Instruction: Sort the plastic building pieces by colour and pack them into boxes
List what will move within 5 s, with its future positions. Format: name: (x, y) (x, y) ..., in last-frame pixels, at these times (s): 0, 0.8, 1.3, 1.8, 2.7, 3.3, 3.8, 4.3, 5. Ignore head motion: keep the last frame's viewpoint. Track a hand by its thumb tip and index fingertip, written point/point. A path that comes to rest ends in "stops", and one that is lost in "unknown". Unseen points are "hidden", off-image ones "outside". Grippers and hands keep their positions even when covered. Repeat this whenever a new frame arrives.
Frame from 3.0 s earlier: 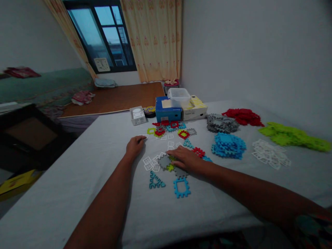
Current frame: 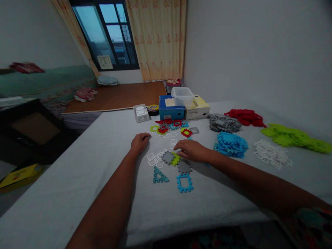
lime solid square piece: (176, 159) (181, 149) (199, 144) (297, 127) hidden hidden hidden hidden hidden
grey solid square piece: (168, 157) (175, 144) (179, 141) stops
red square frame piece: (186, 133) (186, 133) (186, 133) (186, 133) (185, 132) (186, 135) (249, 106) hidden hidden
right hand: (178, 157)/(173, 153) (181, 146)/(177, 144) (199, 145)/(191, 138) (299, 126)/(298, 125) (184, 137)/(182, 134) (186, 134)/(183, 133) (252, 104)/(249, 105) unknown

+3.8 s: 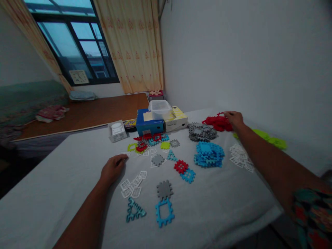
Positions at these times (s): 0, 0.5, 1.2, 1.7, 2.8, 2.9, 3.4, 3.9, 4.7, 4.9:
grey solid square piece: (158, 160) (158, 160) (158, 160) (158, 160) (158, 160) (158, 160) (158, 160) (158, 161) (199, 127) hidden
red solid square piece: (141, 148) (141, 148) (142, 147) (151, 151) (156, 160) (156, 160) (155, 162) (147, 180) stops

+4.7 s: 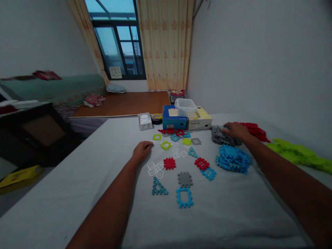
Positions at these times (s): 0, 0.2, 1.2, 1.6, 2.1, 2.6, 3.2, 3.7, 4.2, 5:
blue square frame piece: (184, 198) (184, 198) (184, 198) (184, 198) (184, 198) (184, 198) (184, 198) (185, 178) (182, 176) (182, 176)
red square piece with small hole: (202, 164) (202, 164) (202, 164) (202, 164) (202, 164) (202, 164) (202, 164) (195, 159) (189, 154) (186, 153)
blue square piece with hole: (209, 174) (209, 174) (209, 174) (209, 174) (209, 174) (209, 174) (209, 174) hidden hidden (206, 151)
red solid square piece: hidden hidden hidden (165, 135) (168, 142) (170, 150) stops
lime square frame piece: (165, 145) (165, 145) (165, 145) (165, 145) (165, 145) (165, 145) (162, 163) (160, 164) (159, 162) (158, 160)
lime solid square piece: (187, 142) (187, 142) (187, 142) (187, 142) (187, 142) (187, 142) (187, 142) (196, 155) (192, 152) (188, 148)
left hand: (149, 147)/(153, 145) (149, 147)/(153, 145) (144, 145)/(148, 142) (143, 145)/(147, 141) (143, 144)/(147, 140) (145, 142)/(147, 140) (163, 156)/(163, 147) (188, 188)/(189, 165) (164, 156)/(166, 148) (149, 144)/(151, 142)
right hand: (221, 130)/(224, 126) (218, 130)/(220, 126) (171, 135)/(168, 133) (164, 132)/(168, 137) (163, 143)/(161, 142) unknown

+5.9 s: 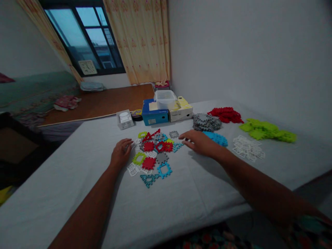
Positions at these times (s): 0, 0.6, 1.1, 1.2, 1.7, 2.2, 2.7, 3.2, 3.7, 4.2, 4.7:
red square piece with small hole: (168, 147) (168, 147) (168, 148) (168, 149) (194, 131) (231, 120) (231, 117) hidden hidden hidden hidden
light blue triangle piece: (177, 147) (190, 143) (193, 145) stops
red square frame piece: (160, 147) (160, 147) (160, 147) (160, 147) (160, 147) (160, 147) (160, 147) (161, 150) (164, 148) (238, 105) hidden
right hand: (185, 143)/(181, 140) (191, 146)/(186, 143) (170, 154)/(166, 145) (171, 155)/(167, 147) (196, 136)/(194, 127) (230, 125)/(230, 121) (233, 120)/(231, 115) (168, 152)/(163, 146) (165, 155)/(163, 147) (234, 106)/(235, 109) unknown

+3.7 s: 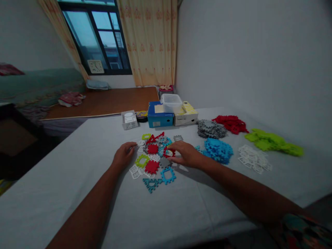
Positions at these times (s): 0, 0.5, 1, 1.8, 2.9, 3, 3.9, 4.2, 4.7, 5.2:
red square frame piece: (169, 151) (243, 115) hidden hidden hidden hidden hidden hidden hidden hidden
red solid square piece: (153, 149) (153, 149) (153, 149) (153, 149) (241, 124) (240, 123) hidden hidden hidden hidden
grey square frame piece: (178, 138) (178, 138) (178, 138) (178, 138) (178, 138) (178, 138) (175, 139) (177, 139) (200, 122) hidden
right hand: (169, 159)/(167, 150) (240, 115)/(240, 117) unknown

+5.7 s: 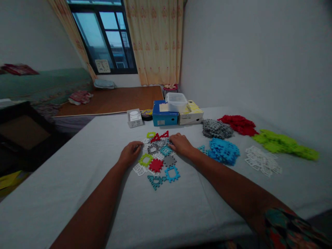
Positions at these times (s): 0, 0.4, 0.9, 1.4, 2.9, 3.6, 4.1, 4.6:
grey square piece with round hole: (153, 149) (153, 149) (153, 149) (153, 149) (209, 124) hidden hidden hidden
left hand: (140, 147)/(143, 145) (140, 147)/(142, 145) (140, 147)/(143, 145) (140, 147)/(143, 145) (140, 147)/(143, 145) (145, 150)/(151, 147) stops
right hand: (169, 146)/(170, 143) (170, 146)/(171, 141) (212, 124)/(216, 121) (170, 140)/(167, 135) (206, 124)/(208, 121) (173, 144)/(172, 143) (175, 202)/(168, 219) unknown

